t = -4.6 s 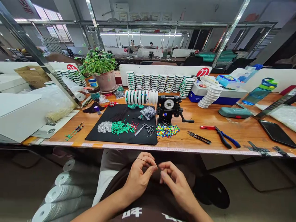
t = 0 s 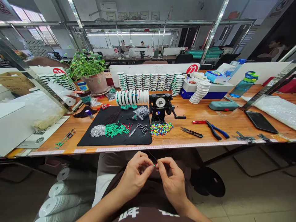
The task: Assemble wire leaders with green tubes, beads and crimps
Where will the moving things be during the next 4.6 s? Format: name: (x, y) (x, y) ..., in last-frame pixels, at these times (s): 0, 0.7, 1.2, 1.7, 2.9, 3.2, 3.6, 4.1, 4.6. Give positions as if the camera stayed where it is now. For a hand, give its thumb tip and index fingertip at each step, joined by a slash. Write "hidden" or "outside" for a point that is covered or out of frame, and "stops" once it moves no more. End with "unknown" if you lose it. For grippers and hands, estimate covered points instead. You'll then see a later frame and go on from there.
thin wire leader: (155, 162) (153, 161) (154, 164) (149, 161) (152, 155) (153, 152) (153, 151) (154, 147) (154, 148)
left hand: (153, 166)/(154, 170) (154, 164)/(154, 167) (155, 167)/(156, 169) (153, 163)/(151, 167) (151, 151)/(150, 154) (153, 147)/(154, 148) (151, 149)/(153, 149) (153, 151)/(155, 149) (152, 152)/(151, 152)
right hand: (159, 163)/(156, 166) (155, 159)/(153, 163) (154, 156)/(154, 165) (150, 158)/(150, 163) (157, 159)/(154, 162) (156, 161)/(152, 161) (156, 162)/(151, 162) (156, 145)/(153, 139) (158, 145)/(153, 144)

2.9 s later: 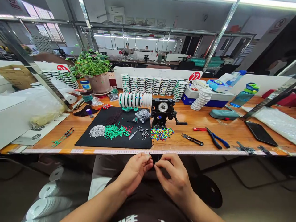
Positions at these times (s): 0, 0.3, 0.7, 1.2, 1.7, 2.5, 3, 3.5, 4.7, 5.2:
thin wire leader: (152, 160) (153, 157) (153, 157) (155, 152) (154, 154) (148, 146) (151, 146) (151, 149) (151, 142) (152, 150)
left hand: (152, 157)/(150, 159) (154, 152)/(154, 153) (151, 154)/(154, 154) (153, 156)/(155, 154) (152, 157)/(152, 157) (146, 152)/(149, 154) (151, 151)/(150, 151) (152, 154)/(153, 153) (149, 149)/(152, 149) (152, 151)/(153, 151)
right hand: (158, 165)/(154, 168) (156, 167)/(152, 167) (156, 169)/(152, 168) (157, 150)/(154, 144) (159, 151)/(153, 149) (149, 142)/(148, 145) (154, 143)/(153, 142) (156, 148)/(150, 150) (149, 139)/(149, 142) (153, 155)/(151, 155)

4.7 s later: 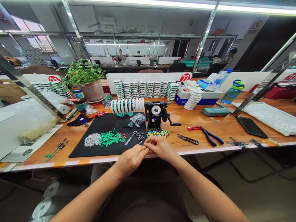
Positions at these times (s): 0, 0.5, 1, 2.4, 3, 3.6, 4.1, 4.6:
thin wire leader: (147, 147) (149, 154) (146, 147) (146, 152) (148, 156) (144, 148) (146, 156) (144, 150)
left hand: (145, 154)/(149, 153) (148, 156)/(149, 156) (144, 153)/(147, 154) (147, 155)/(146, 156) (148, 157)/(148, 158) (142, 153)/(144, 155) (148, 157)/(146, 159) (143, 155)/(147, 155)
right hand: (145, 143)/(145, 147) (150, 160)/(148, 159) (144, 143)/(145, 147) (148, 152)/(146, 152) (150, 161)/(146, 161) (145, 144)/(144, 146) (147, 161)/(145, 162) (141, 146)/(142, 149)

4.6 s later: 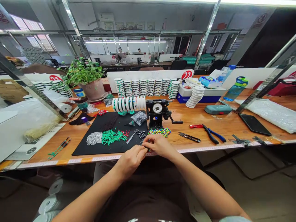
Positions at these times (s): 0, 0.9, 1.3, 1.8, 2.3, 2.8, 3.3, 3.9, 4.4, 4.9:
thin wire leader: (146, 147) (151, 152) (152, 156) (151, 156) (152, 156) (151, 157) stops
left hand: (145, 153)/(148, 153) (154, 157)/(151, 158) (151, 157)/(151, 159) (151, 158)/(152, 158) (147, 154)/(152, 158) (139, 152)/(153, 158) (140, 153)/(154, 159) (149, 159)/(152, 159) (147, 159)/(151, 160) (149, 158)/(152, 159)
right hand: (143, 144)/(144, 147) (157, 150)/(156, 149) (154, 159)/(153, 163) (153, 160)/(151, 161) (157, 161)/(155, 163) (150, 160)/(150, 164) (149, 160)/(150, 164) (153, 161)/(153, 164) (153, 160)/(152, 163) (152, 162)/(150, 166)

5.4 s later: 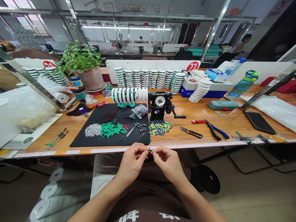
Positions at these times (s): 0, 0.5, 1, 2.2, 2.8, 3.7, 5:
right hand: (152, 153)/(152, 156) (149, 152)/(148, 152) (152, 153)/(151, 155) (148, 144)/(145, 147) (148, 151)/(149, 151) (149, 153)/(149, 155) (146, 151)/(148, 153)

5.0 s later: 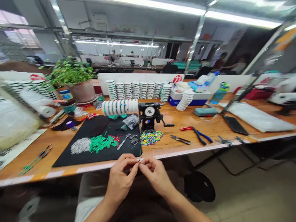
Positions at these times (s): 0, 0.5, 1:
thin wire leader: (139, 160) (135, 154) (134, 155)
small green tube: (141, 154) (136, 148) (135, 151)
right hand: (137, 165)/(139, 167) (135, 160)/(134, 154) (137, 157)/(134, 157)

